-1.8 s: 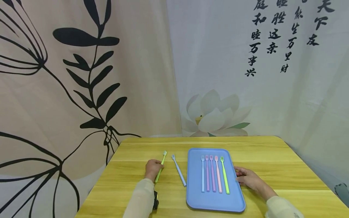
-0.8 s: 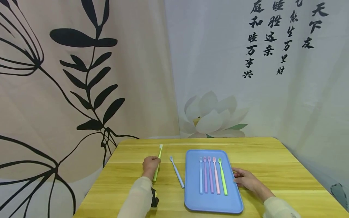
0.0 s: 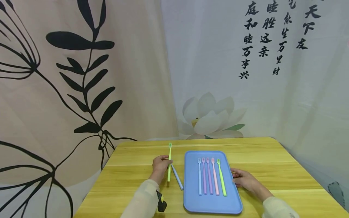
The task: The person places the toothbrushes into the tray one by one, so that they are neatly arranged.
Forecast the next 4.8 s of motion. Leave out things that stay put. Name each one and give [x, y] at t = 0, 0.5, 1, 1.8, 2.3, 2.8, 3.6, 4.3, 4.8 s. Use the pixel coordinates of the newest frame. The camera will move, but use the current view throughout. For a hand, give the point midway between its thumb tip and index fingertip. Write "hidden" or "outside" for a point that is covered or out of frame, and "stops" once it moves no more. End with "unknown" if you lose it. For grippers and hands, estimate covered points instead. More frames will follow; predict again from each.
light green toothbrush: [170, 163] [179, 161] [185, 163] [194, 170] [196, 173] [197, 176] stops
left hand: [168, 159] [177, 157] [184, 159] [193, 166] [193, 169] [194, 172] [193, 174] [191, 174] [190, 175]

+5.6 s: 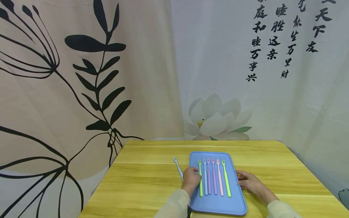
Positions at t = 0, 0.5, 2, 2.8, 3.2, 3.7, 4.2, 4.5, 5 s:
light blue toothbrush: [181, 173] [181, 173] [182, 174] [179, 170] [179, 169] [178, 166] [182, 165] [187, 165] [190, 168]
left hand: [195, 173] [186, 163] [177, 169] [177, 172] [177, 172] [176, 169] [180, 167] [184, 167] [187, 169]

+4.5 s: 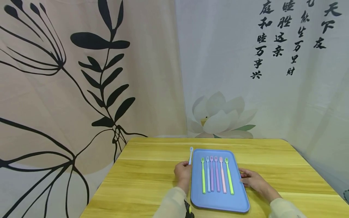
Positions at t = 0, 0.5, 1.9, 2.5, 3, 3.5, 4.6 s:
light blue toothbrush: [190, 162] [193, 164] [198, 167] [197, 170] [197, 171] [197, 171] hidden
left hand: [187, 165] [190, 166] [195, 168] [194, 171] stops

